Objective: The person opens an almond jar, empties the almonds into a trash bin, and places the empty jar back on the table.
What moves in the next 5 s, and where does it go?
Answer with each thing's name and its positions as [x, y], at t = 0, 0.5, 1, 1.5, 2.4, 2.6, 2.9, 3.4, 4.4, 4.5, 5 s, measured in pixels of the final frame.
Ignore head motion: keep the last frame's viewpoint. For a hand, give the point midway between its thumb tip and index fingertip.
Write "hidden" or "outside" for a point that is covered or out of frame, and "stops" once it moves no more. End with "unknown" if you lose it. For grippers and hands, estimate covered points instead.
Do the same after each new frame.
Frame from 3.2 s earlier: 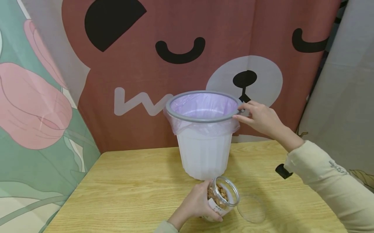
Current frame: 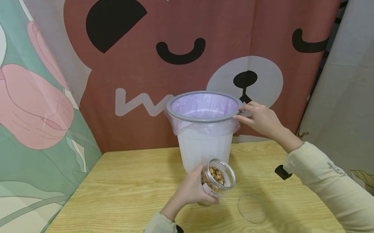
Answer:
clear plastic almond jar: [214, 182] [213, 178] [211, 172] [210, 168] [208, 158] [208, 156] [208, 150] [206, 143] [201, 126] [200, 124] [196, 116]
left hand: [218, 183] [216, 178] [215, 174] [213, 169] [209, 160] [208, 158] [208, 153] [207, 146] [201, 129] [200, 127] [196, 118]

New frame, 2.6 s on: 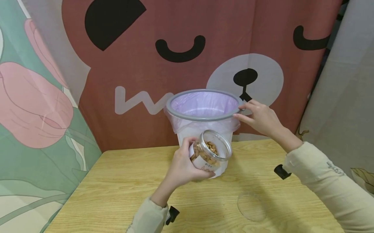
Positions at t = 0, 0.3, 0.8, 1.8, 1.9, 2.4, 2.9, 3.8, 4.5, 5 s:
clear plastic almond jar: [208, 155] [208, 149] [206, 142] [201, 125] [200, 123] [196, 114] [192, 107] [182, 99] [178, 100] [177, 100]
left hand: [208, 157] [208, 152] [207, 145] [201, 128] [200, 126] [196, 116] [193, 110] [182, 101] stops

